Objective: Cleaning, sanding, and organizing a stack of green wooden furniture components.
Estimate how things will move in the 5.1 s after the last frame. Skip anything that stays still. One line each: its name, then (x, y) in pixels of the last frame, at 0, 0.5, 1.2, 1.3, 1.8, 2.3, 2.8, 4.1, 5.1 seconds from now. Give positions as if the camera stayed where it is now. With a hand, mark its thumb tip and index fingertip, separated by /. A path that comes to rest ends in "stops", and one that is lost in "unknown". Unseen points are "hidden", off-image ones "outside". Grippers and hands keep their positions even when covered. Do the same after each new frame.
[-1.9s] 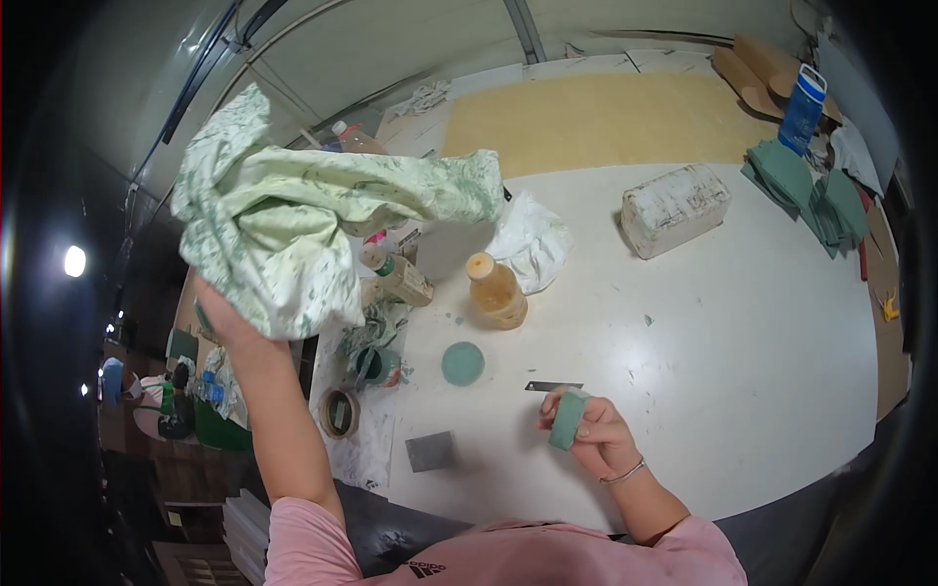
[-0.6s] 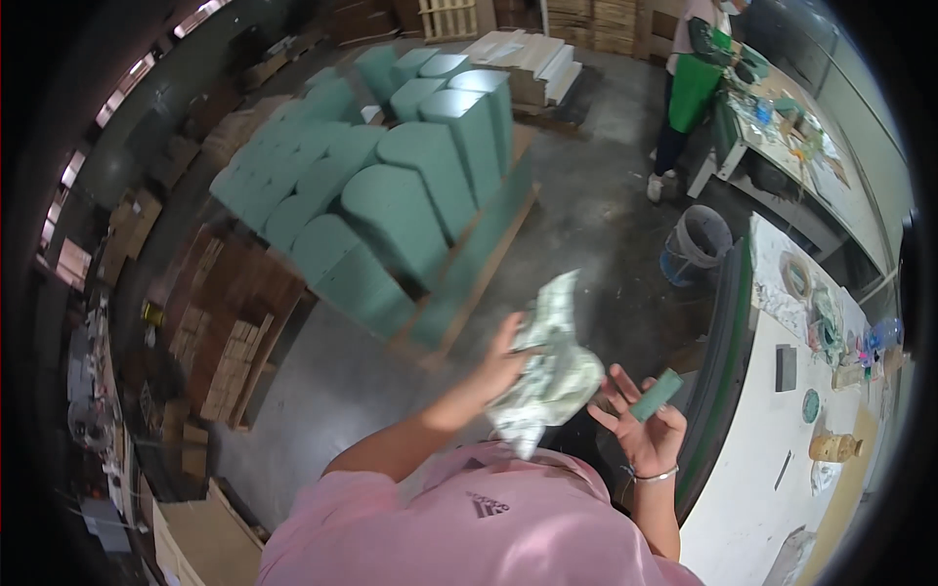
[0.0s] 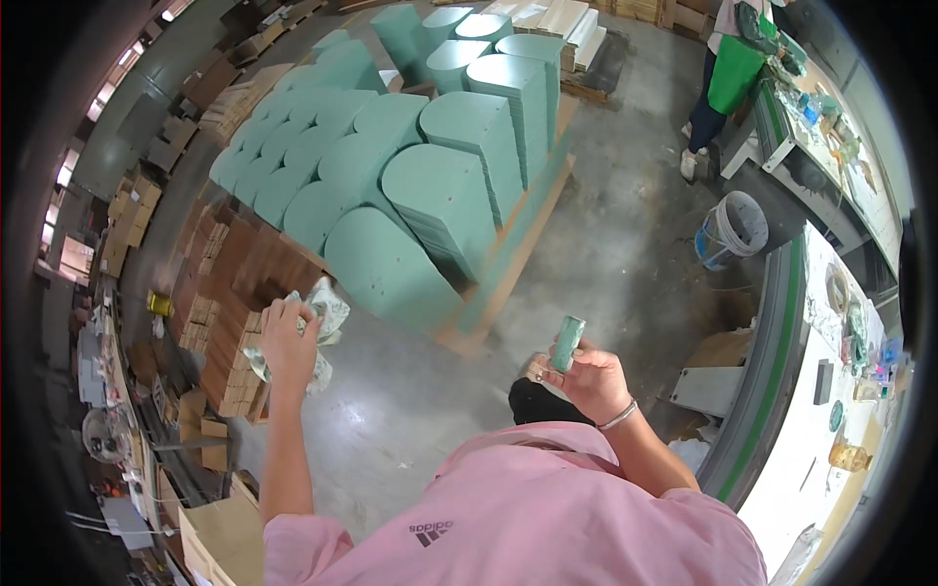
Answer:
green-stained white rag: (300, 334) (346, 240) (354, 236) (355, 234) (358, 231) (358, 232) (360, 231) stops
small green sanding block: (567, 344) (477, 285) (434, 254) (427, 250) (427, 253) (436, 269) (457, 296) (452, 340) (435, 342)
left hand: (317, 319)/(310, 319) (376, 257)/(385, 237) (373, 254)/(388, 232) (373, 257)/(387, 232) (378, 251)/(385, 229) (374, 253)/(382, 228) (369, 251)/(374, 227) (370, 247)/(383, 229) (377, 242)/(388, 226)
right hand: (580, 353)/(562, 337) (482, 294)/(477, 280) (433, 271)/(443, 251) (423, 267)/(435, 243) (425, 267)/(437, 247) (430, 279)/(442, 261) (452, 301)/(461, 293) (447, 343)/(454, 338) (424, 343)/(433, 341)

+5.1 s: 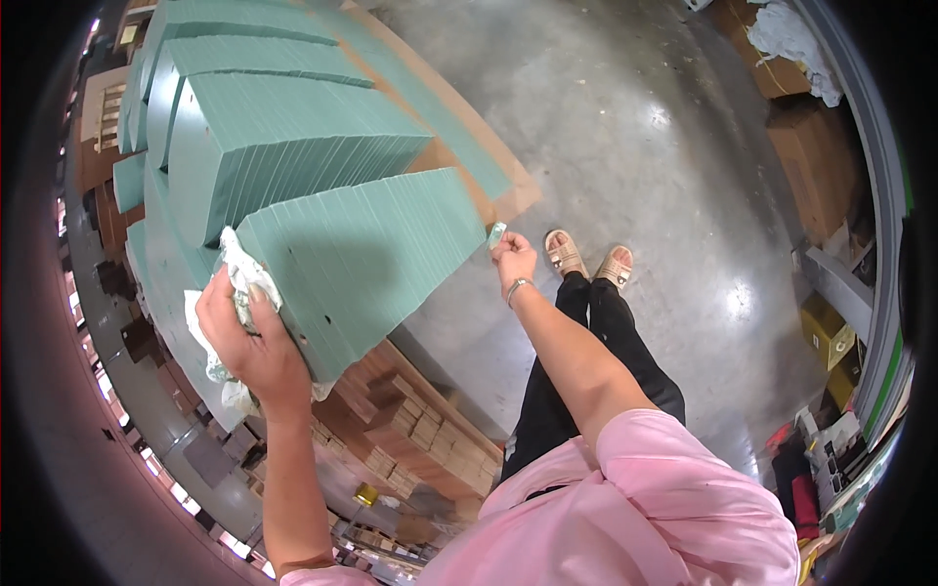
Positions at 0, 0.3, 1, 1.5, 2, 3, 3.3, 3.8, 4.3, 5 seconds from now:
green-stained white rag: (234, 315) (236, 325) (245, 313) (242, 307) (245, 304) (239, 311) (371, 440) (467, 465) (394, 302) (522, 229)
small green sanding block: (497, 236) (486, 237) (415, 292) (338, 350) (423, 339) (408, 347) (509, 440) (495, 402) (241, 221) (231, 226)
left hand: (252, 295)/(232, 266) (254, 290)/(236, 264) (265, 262)/(243, 240) (267, 252)/(243, 229) (270, 249)/(246, 227) (262, 256)/(237, 231) (420, 431)/(428, 411) (461, 437)/(457, 400) (225, 260)/(233, 226) (211, 281)/(225, 244)
right hand: (492, 250)/(494, 237) (484, 250)/(485, 238) (408, 310)/(415, 281) (347, 376)/(347, 339) (424, 364)/(425, 329) (426, 371)/(425, 342) (510, 461)/(504, 409) (484, 437)/(485, 381) (360, 328)/(336, 315) (495, 264)/(487, 235)

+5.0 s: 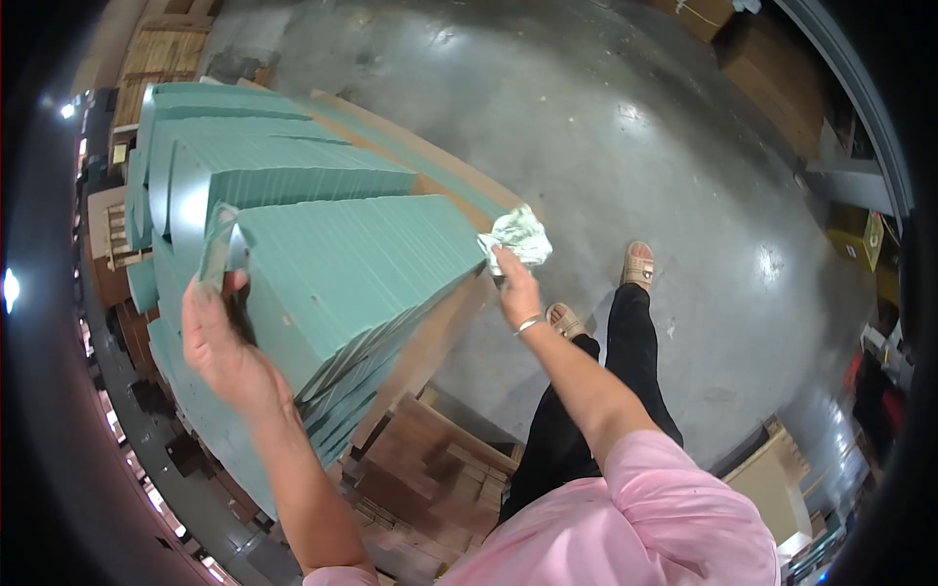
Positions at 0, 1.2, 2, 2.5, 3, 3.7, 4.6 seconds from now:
green-stained white rag: (517, 239) (313, 180) (391, 190) (436, 176) (333, 174) (758, 167) hidden
small green sanding block: (218, 246) (201, 276) (219, 314) (222, 313) (236, 282) (217, 241) hidden
left hand: (201, 295)/(216, 269) (198, 327)/(215, 303) (203, 359)/(218, 338) (203, 355)/(217, 340) (243, 319)/(243, 305) (224, 270)/(234, 265) unknown
right hand: (503, 283)/(485, 254) (309, 218)/(295, 209) (421, 229)/(390, 220) (442, 213)/(426, 209) (383, 211)/(355, 198) (753, 160)/(730, 125) unknown

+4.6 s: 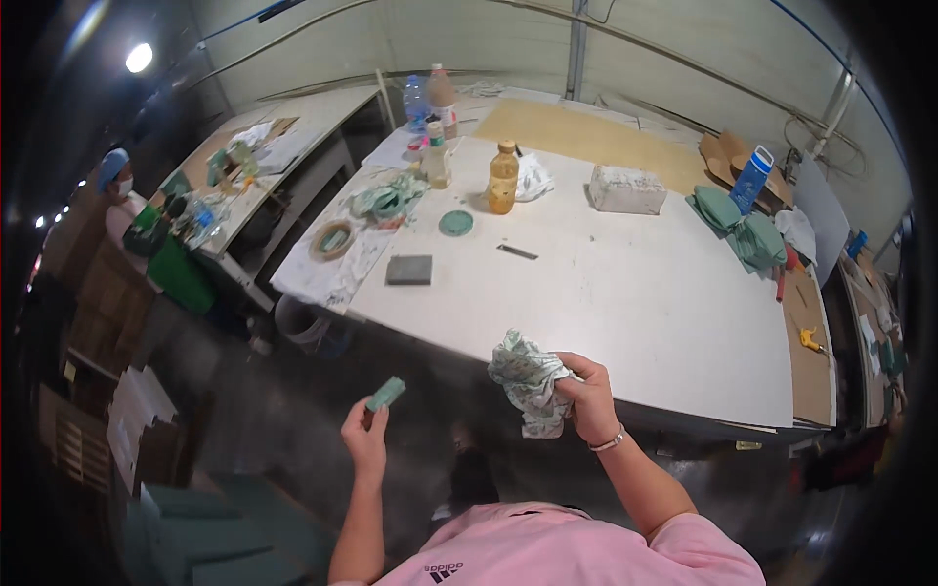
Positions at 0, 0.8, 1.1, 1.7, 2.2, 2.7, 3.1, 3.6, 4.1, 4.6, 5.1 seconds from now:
green-stained white rag: (531, 381) (506, 239) (511, 263) (513, 296) (517, 262) (446, 353) (310, 565) stops
small green sanding block: (385, 394) (447, 229) stops
stack of green arched panels: (249, 574) (249, 574) (249, 574) (249, 574) (249, 574) (249, 574) (249, 574) (249, 574) outside outside outside
left hand: (382, 407)/(376, 398) (431, 246)/(439, 223) (478, 322)/(474, 286) (487, 327)/(486, 302) (499, 323)/(493, 298) (490, 298)/(480, 274) (467, 572)/(470, 571) outside outside outside outside
right hand: (557, 383)/(541, 361) (490, 301)/(486, 274) (486, 315)/(477, 279) (615, 213)/(620, 179) (617, 207)/(617, 180) (573, 250)/(567, 223) (473, 425)/(458, 418) (345, 584)/(350, 581) outside outside outside

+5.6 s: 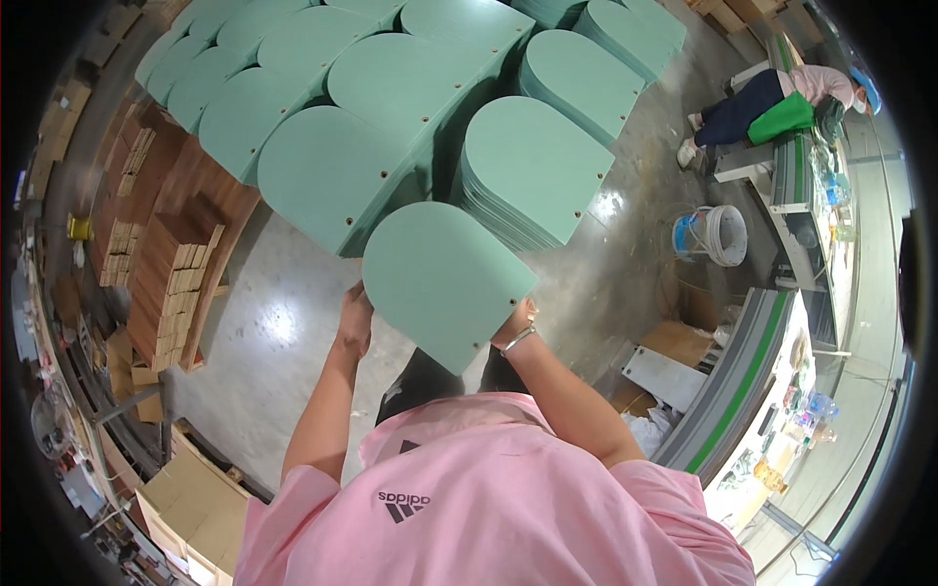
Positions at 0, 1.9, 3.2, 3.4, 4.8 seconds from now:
stack of green arched panels: (444, 281) (477, 393) (698, 543) (690, 536) (690, 548)
right hand: (509, 265)/(479, 263) (540, 361)/(508, 356) (690, 539)/(689, 526) (685, 532)/(683, 521) (691, 572)/(687, 559)

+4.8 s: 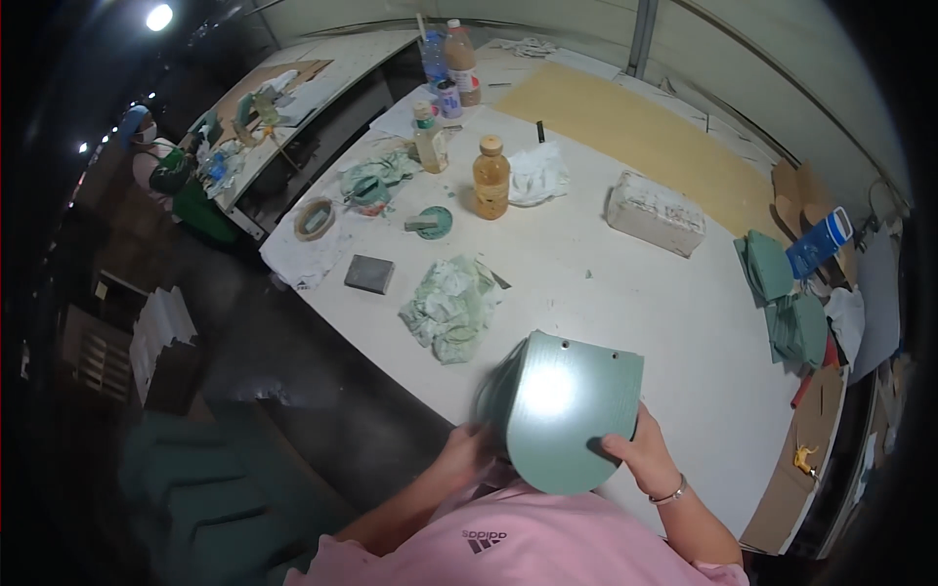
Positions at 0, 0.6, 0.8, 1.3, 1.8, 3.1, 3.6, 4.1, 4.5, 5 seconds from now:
stack of green arched panels: (564, 410) (588, 394) (618, 355) (643, 278) (650, 275) (651, 284) (658, 291) (654, 291) (629, 291) (622, 318)
left hand: (485, 429)/(492, 426) (511, 398)/(516, 354) (550, 343)/(564, 300) (599, 241)/(609, 204) (567, 238)/(560, 233) (585, 305)/(581, 292) (619, 296)/(612, 255) (632, 300)/(623, 264) (576, 331)/(566, 294) (404, 516)/(405, 512)
right hand: (612, 424)/(615, 385) (631, 450)/(629, 410) (625, 423)/(629, 392) (608, 347)/(594, 352) (704, 322)/(694, 320) (680, 329)/(669, 313) (697, 288)/(680, 283) (689, 288)/(674, 293) (681, 282)/(669, 290) (708, 224)/(716, 230)

